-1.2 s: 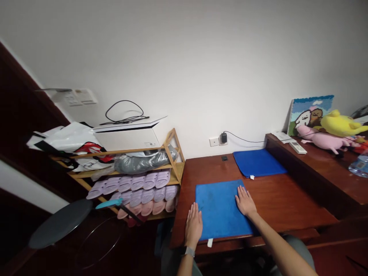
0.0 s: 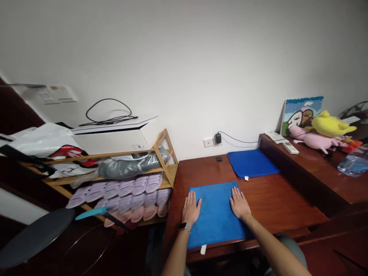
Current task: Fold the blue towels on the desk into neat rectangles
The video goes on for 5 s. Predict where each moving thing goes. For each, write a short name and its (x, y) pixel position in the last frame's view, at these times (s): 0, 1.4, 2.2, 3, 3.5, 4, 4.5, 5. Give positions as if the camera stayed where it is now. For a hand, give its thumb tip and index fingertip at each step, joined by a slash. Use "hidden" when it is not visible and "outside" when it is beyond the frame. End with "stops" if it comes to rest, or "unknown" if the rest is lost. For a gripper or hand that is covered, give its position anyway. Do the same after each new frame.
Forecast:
left hand: (200, 199)/(194, 191) (227, 191)/(224, 181) (201, 193)/(195, 186) (235, 189)/(232, 182) (202, 194)/(197, 186) (213, 197)/(209, 186) (209, 207)/(203, 195) (201, 208)/(193, 197)

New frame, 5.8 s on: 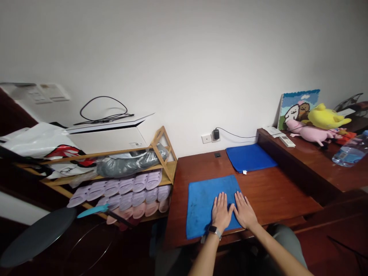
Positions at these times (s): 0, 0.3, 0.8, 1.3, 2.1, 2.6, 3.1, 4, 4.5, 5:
left hand: (231, 205)/(226, 193) (207, 205)/(200, 194) (199, 203)/(197, 195) unknown
right hand: (232, 205)/(235, 194) (232, 205)/(235, 194) (230, 203)/(234, 193) (223, 198)/(225, 188) stops

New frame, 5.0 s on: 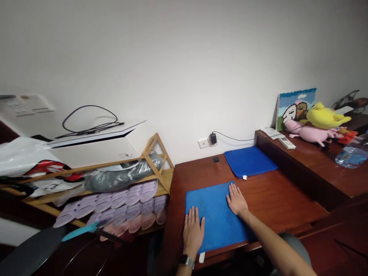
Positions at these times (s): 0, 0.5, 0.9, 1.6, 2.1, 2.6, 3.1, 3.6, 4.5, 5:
light blue towel: (216, 215) (216, 215) (216, 215) (216, 215) (216, 215) (219, 220) (250, 253) (263, 234) (257, 160) (249, 154)
left hand: (202, 218)/(197, 206) (217, 196)/(213, 187) (197, 199)/(194, 191) (197, 197)/(193, 190) (195, 253)/(198, 242) (181, 264)/(194, 259) (177, 240)/(191, 235) unknown
right hand: (227, 194)/(230, 185) (226, 194)/(229, 185) (226, 195)/(229, 185) (236, 226)/(235, 210) (262, 244)/(250, 233) (269, 246)/(255, 239) (327, 234)/(308, 218) (354, 246)/(338, 229) (291, 142)/(284, 142) (275, 162)/(269, 158)

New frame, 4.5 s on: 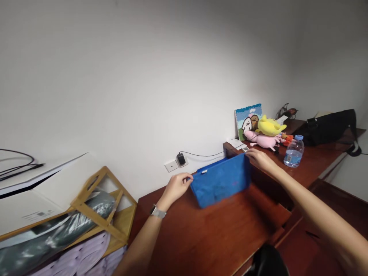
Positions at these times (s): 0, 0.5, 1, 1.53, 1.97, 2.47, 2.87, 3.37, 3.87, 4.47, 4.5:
light blue towel: (222, 181) (220, 171) (221, 174) (221, 174) (221, 174) (221, 174) (222, 182) (224, 193) (232, 207) (247, 232) (246, 232)
dark blue towel with white tag: (221, 184) (221, 184) (221, 184) (221, 184) (221, 184) (221, 184) (223, 198) (225, 218) (245, 228) (283, 246) (283, 247)
left hand: (191, 180)/(194, 182) (204, 189)/(207, 188) (213, 212)/(216, 206) (220, 232)/(224, 224) (226, 231)/(228, 223) (212, 221)/(215, 214) (211, 223)/(214, 214) (203, 216)/(207, 215) (211, 239)/(212, 232) (211, 241)/(214, 239) (211, 241)/(214, 239)
right hand: (247, 157)/(243, 157) (244, 175)/(239, 171) (220, 221)/(219, 221) outside/(206, 272) (215, 267)/(213, 262) (229, 187)/(229, 189) unknown

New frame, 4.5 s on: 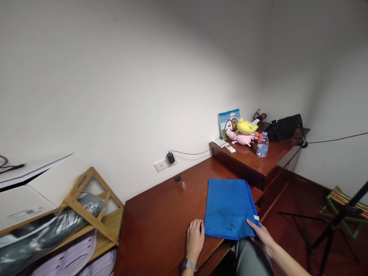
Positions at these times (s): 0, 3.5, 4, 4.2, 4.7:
left hand: (202, 223)/(204, 222) (201, 223)/(204, 221) (201, 223)/(204, 222) (197, 222)/(200, 221) (139, 259)/(141, 250)

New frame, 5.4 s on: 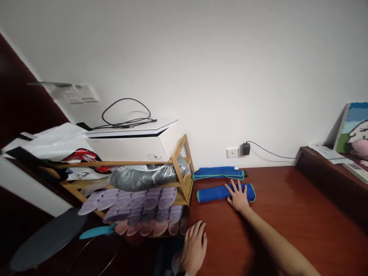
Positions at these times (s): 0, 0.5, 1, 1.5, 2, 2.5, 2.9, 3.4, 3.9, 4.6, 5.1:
rolled blue towel with green trim: (224, 192) (217, 180) stops
plain royal blue towel: (217, 169) (217, 169) (216, 172) (214, 172) (230, 177) (232, 257) (234, 257) (242, 274) outside (245, 267) outside
left hand: (202, 235)/(207, 223) (202, 238)/(206, 224) (201, 237)/(205, 224) (201, 238)/(205, 225) (202, 234)/(206, 223) (207, 237)/(210, 235) outside outside outside outside (199, 217)/(192, 211)
right hand: (228, 198)/(225, 185) (220, 181)/(220, 174) (228, 170)/(226, 168) (228, 168)/(228, 167) (248, 186)/(248, 179) outside/(244, 268) outside outside outside outside outside/(361, 253)

